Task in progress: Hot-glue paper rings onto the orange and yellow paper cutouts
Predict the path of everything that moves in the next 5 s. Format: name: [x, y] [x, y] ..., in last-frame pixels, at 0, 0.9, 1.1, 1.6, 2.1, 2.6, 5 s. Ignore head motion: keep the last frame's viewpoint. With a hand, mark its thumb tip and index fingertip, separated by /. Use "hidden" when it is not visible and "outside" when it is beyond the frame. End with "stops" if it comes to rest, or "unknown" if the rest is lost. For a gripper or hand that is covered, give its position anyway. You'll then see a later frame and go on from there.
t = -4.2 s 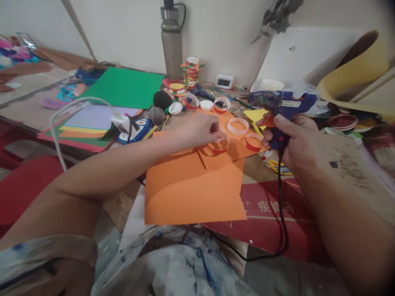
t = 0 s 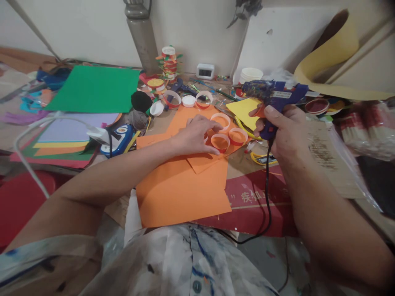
blue hot glue gun: [276, 99] [276, 99] [276, 98] [272, 101] [270, 103] [265, 106] hidden
left hand: [216, 154]/[221, 133] [215, 155]/[220, 132] [216, 154]/[221, 132] [216, 153]/[220, 133] [201, 114]/[200, 120] [210, 153]/[225, 137] [163, 81]/[164, 96]
right hand: [259, 108]/[262, 109] [255, 110]/[259, 112] [253, 110]/[256, 115] [251, 109]/[252, 116] [249, 112]/[253, 116] [244, 117]/[251, 119] unknown

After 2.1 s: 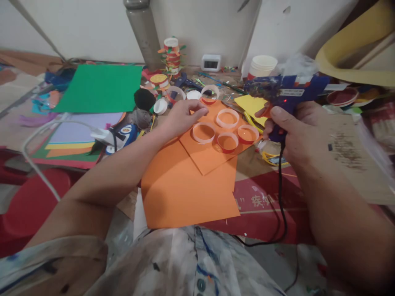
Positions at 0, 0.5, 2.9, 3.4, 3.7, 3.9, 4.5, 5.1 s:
blue hot glue gun: [289, 95] [281, 100] hidden [275, 106] [285, 103] [285, 103] [285, 105] [280, 105]
left hand: [207, 110]/[206, 116] [217, 152]/[233, 134] [165, 75]/[167, 92] [181, 82]/[178, 99] [166, 67]/[169, 85] [183, 75]/[182, 97] [221, 150]/[230, 131] [208, 140]/[218, 116]
right hand: [262, 108]/[266, 111] [256, 113]/[264, 114] unknown

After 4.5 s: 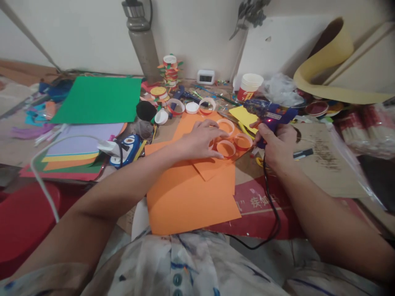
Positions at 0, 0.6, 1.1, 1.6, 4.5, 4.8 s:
blue hot glue gun: [273, 118] [270, 118] [270, 116] [280, 108] [263, 141] [255, 143]
left hand: [221, 157]/[228, 139] [208, 148]/[217, 126] [223, 155]/[227, 140] [221, 158]/[226, 138] [223, 153]/[231, 131] [223, 154]/[233, 131]
right hand: [255, 122]/[255, 128] [252, 123]/[256, 125] [251, 122]/[256, 123] [259, 120]/[264, 119] [253, 152]/[265, 157] [245, 152]/[254, 153]

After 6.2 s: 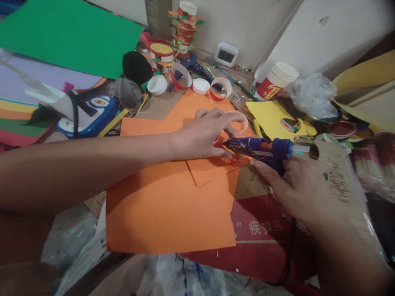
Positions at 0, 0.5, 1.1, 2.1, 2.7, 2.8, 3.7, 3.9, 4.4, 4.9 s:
blue hot glue gun: [265, 152] [267, 153] [268, 155] [270, 155] [269, 155] [268, 155] [267, 152] [268, 153] [281, 152] [268, 152]
right hand: [253, 163]/[261, 172] [258, 164]/[254, 156] [262, 163]/[260, 160] [259, 162]/[261, 163] [261, 160]/[261, 161] [255, 160]/[256, 159] [253, 159]/[255, 157] [259, 159]/[264, 154] [263, 165]/[270, 159] [254, 163]/[267, 173]

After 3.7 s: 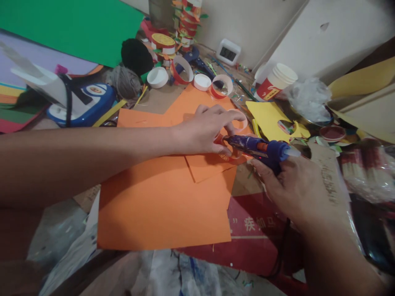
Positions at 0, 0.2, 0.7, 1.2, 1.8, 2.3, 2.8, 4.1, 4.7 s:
blue hot glue gun: [264, 151] [266, 151] [278, 151] [266, 150] [272, 155] [280, 153] [277, 152] [277, 152] [287, 149]
small orange paper piece: [212, 158] [212, 158] [212, 158] [212, 158] [212, 158] [212, 158] [212, 158] [212, 158] [213, 145]
left hand: [225, 151]/[244, 123] [226, 151]/[246, 124] [225, 150]/[245, 124] [226, 152]/[245, 122] [228, 152]/[247, 122] [226, 150]/[244, 127] [223, 153]/[243, 128] [230, 152]/[243, 129] [211, 113]/[210, 111]
right hand: [251, 157]/[252, 156] [258, 157]/[261, 153] [261, 163]/[267, 158] [252, 160]/[264, 172] [260, 166]/[267, 162] [267, 163]/[272, 170] [266, 164]/[271, 167] [264, 165]/[271, 157] [272, 158]/[284, 168]

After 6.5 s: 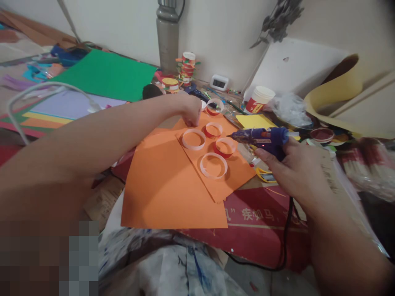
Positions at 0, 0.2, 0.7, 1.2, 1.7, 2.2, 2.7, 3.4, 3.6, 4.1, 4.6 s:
blue hot glue gun: [267, 139] [265, 140] [259, 145] [266, 139] [261, 139] [254, 137] [241, 129] [234, 126] [232, 124] [236, 127] [235, 128]
small orange paper piece: [217, 156] [218, 158] [215, 156] [204, 139] [206, 145] stops
red paper ring: [225, 147] [225, 149] [222, 148] [214, 130] [208, 134] stops
white paper ring: [214, 165] [214, 169] [213, 167] [215, 152] [220, 153] stops
white paper ring: [193, 140] [193, 142] [192, 140] [186, 130] [186, 149] stops
red paper ring: [212, 131] [212, 132] [212, 128] [198, 111] [188, 127] hidden hidden hidden hidden hidden hidden
left hand: [193, 125]/[195, 124] [193, 126]/[191, 128] [203, 132]/[192, 128] [193, 119]/[182, 117] [199, 120]/[196, 117] [206, 139]/[217, 121] [209, 139]/[221, 122] stops
right hand: [256, 149]/[269, 155] [254, 149]/[261, 155] [250, 151]/[264, 160] [251, 149]/[262, 156] [248, 149]/[255, 150] [241, 144]/[247, 148] [235, 138]/[240, 136] [232, 136]/[239, 136] [232, 134]/[243, 134] [233, 136]/[240, 133] [229, 137]/[236, 138]

